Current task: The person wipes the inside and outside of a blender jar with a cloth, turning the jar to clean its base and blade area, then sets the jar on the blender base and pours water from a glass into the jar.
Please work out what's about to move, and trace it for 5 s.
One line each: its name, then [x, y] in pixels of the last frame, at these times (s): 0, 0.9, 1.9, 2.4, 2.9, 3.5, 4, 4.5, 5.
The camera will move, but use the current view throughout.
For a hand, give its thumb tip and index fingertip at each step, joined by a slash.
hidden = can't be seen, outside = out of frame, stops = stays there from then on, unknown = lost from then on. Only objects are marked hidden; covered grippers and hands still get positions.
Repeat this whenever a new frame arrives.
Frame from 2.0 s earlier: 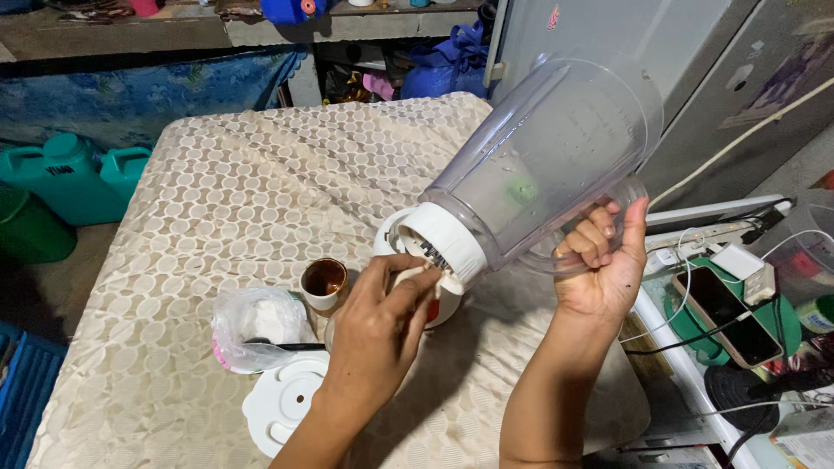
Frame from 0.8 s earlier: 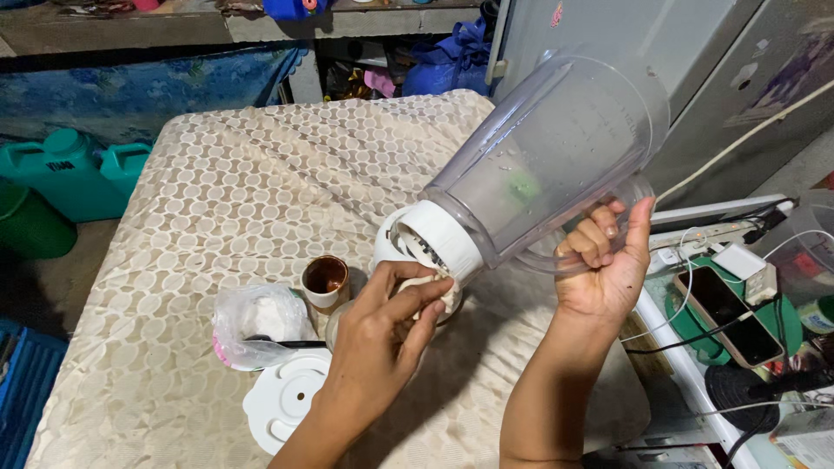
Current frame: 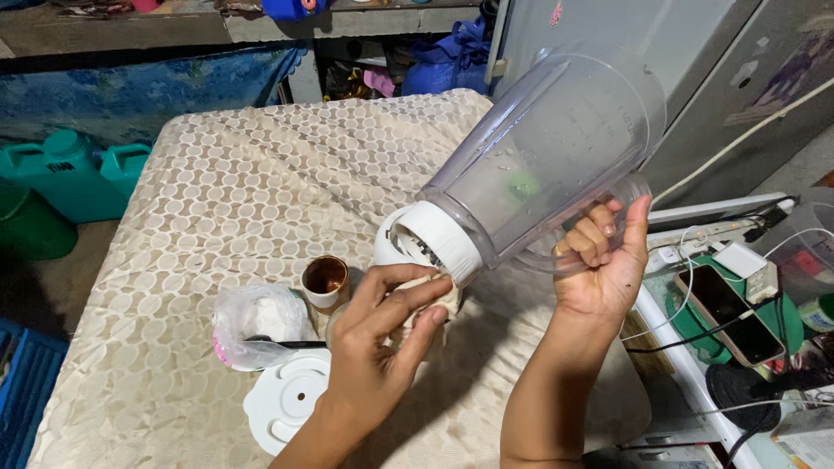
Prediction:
small beige cloth: [425, 302] [432, 299] [425, 317] [436, 317] [427, 306] [420, 290] [380, 261] [394, 266] [393, 267]
left hand: [440, 309]/[444, 280] [440, 316]/[447, 289] [441, 314]/[435, 284] [445, 319]/[449, 294] [433, 312]/[441, 286] [424, 310]/[435, 280] [389, 277]/[397, 245] [399, 283]/[408, 252] [395, 282]/[405, 249]

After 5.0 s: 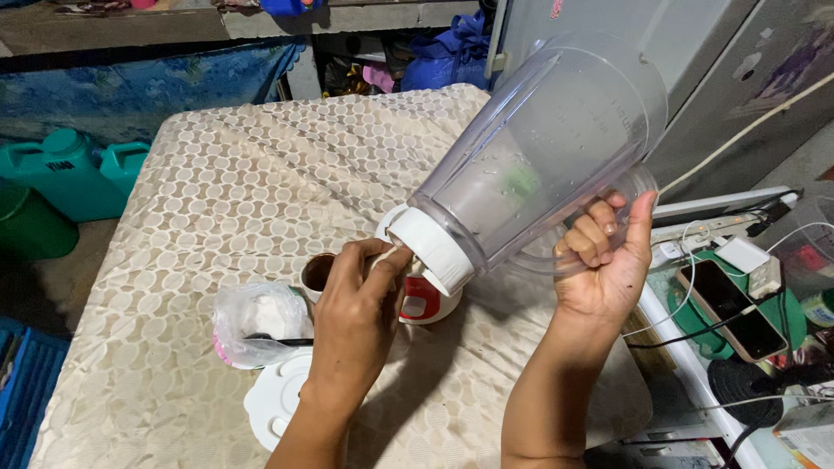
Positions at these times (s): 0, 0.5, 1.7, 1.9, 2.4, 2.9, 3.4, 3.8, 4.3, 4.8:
small beige cloth: [391, 263] [385, 258] [393, 264] [376, 261] [379, 261] [379, 263] [382, 263] [374, 262] stops

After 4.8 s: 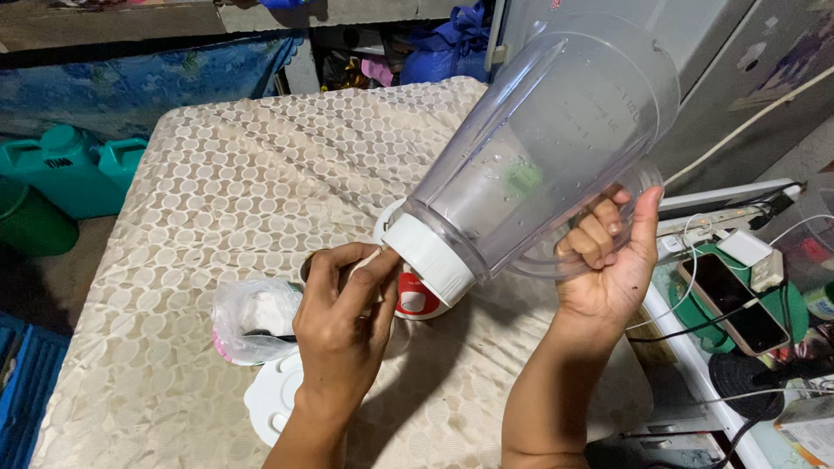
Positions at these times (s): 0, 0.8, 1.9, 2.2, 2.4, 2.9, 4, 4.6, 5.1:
small beige cloth: [370, 262] [368, 263] [374, 258] [402, 273] [403, 303] [410, 298] [419, 307] stops
left hand: [394, 277]/[391, 252] [391, 277]/[389, 255] [396, 276]/[391, 255] [409, 285]/[409, 262] [424, 299]/[422, 278] [430, 301]/[428, 287] [435, 312]/[437, 295] [437, 309]/[438, 288] [440, 309]/[439, 288]

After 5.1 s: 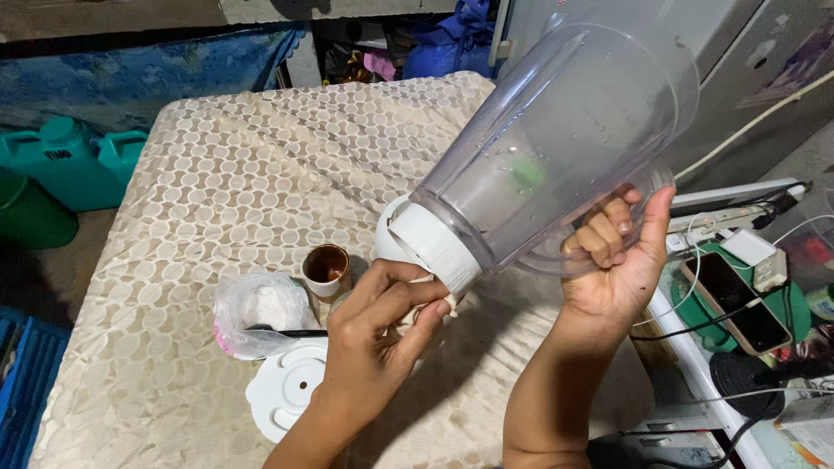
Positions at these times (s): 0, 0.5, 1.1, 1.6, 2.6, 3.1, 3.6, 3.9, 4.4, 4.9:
small beige cloth: [422, 305] [421, 303] [418, 300] [360, 269] [404, 267] [401, 268] [397, 267] [383, 266] [392, 273] [399, 280]
left hand: [443, 304]/[442, 283] [440, 301]/[439, 285] [433, 299]/[433, 285] [369, 280]/[363, 258] [409, 290]/[410, 262] [410, 288]/[409, 262] [410, 289]/[412, 266] [398, 276]/[394, 258] [399, 281]/[396, 264] [402, 283]/[398, 269]
right hand: [674, 194]/[636, 202] [673, 192]/[633, 201] [677, 195]/[638, 209] [682, 199]/[640, 206] [687, 204]/[642, 212] [691, 210]/[642, 222] [694, 212]/[642, 224] [692, 212]/[639, 226] [695, 212]/[641, 231] [698, 213]/[645, 231]

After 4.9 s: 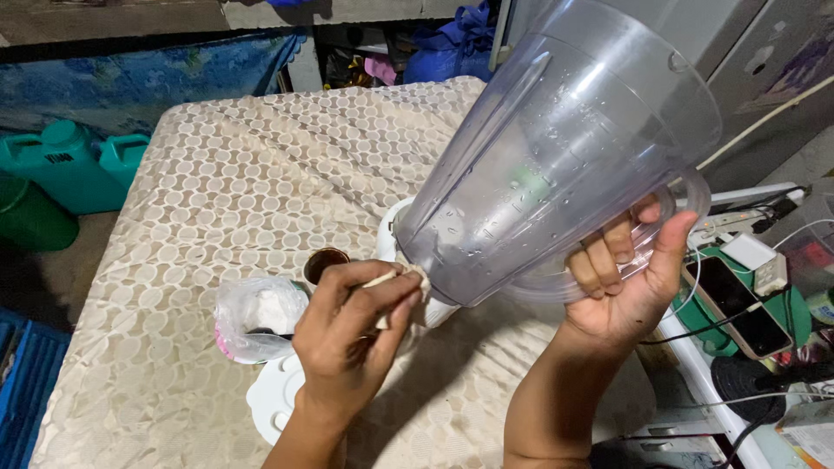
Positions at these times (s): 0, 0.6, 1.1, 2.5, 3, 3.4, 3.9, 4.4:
small beige cloth: [405, 284] [404, 278] [397, 268] [410, 289] [407, 274] [415, 276] stops
left hand: [408, 287]/[405, 272] [410, 290]/[406, 275] [405, 279]/[401, 263] [415, 303]/[411, 287] [419, 290]/[410, 273] [422, 296]/[418, 279] [428, 301]/[421, 283] [429, 302]/[423, 286]

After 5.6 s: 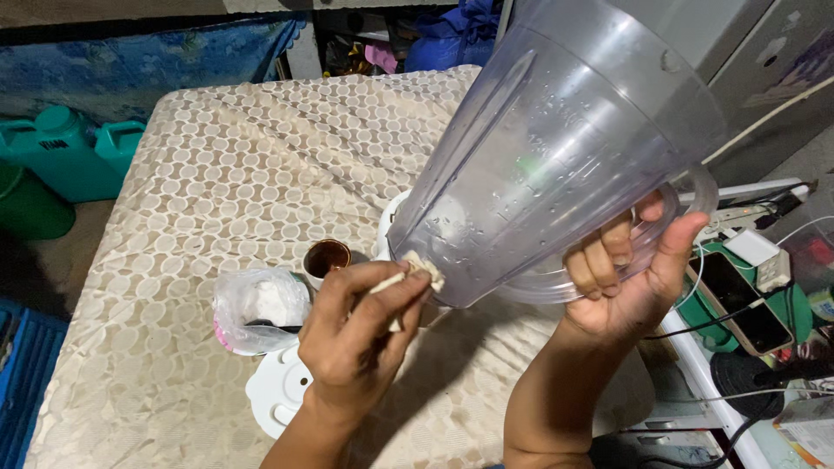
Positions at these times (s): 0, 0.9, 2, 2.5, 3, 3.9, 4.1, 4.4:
clear plastic blender jar: [555, 147] [549, 150] [546, 151] [546, 154] [540, 155] [539, 149] [539, 146] [528, 148]
small beige cloth: [416, 272] [419, 278] [412, 268] [414, 278] [397, 260] [431, 274] stops
left hand: [420, 288]/[415, 273] [423, 299]/[420, 281] [421, 288]/[416, 273] [423, 294]/[415, 281] [406, 274]/[399, 257] [437, 300]/[441, 282] [445, 297]/[454, 282] [441, 297]/[446, 275]
right hand: [709, 222]/[646, 234] [704, 220]/[641, 231] [698, 222]/[638, 231] [699, 223]/[638, 229] [695, 221]/[634, 230] [693, 215]/[634, 227] [688, 215]/[631, 226] [678, 215]/[624, 225]

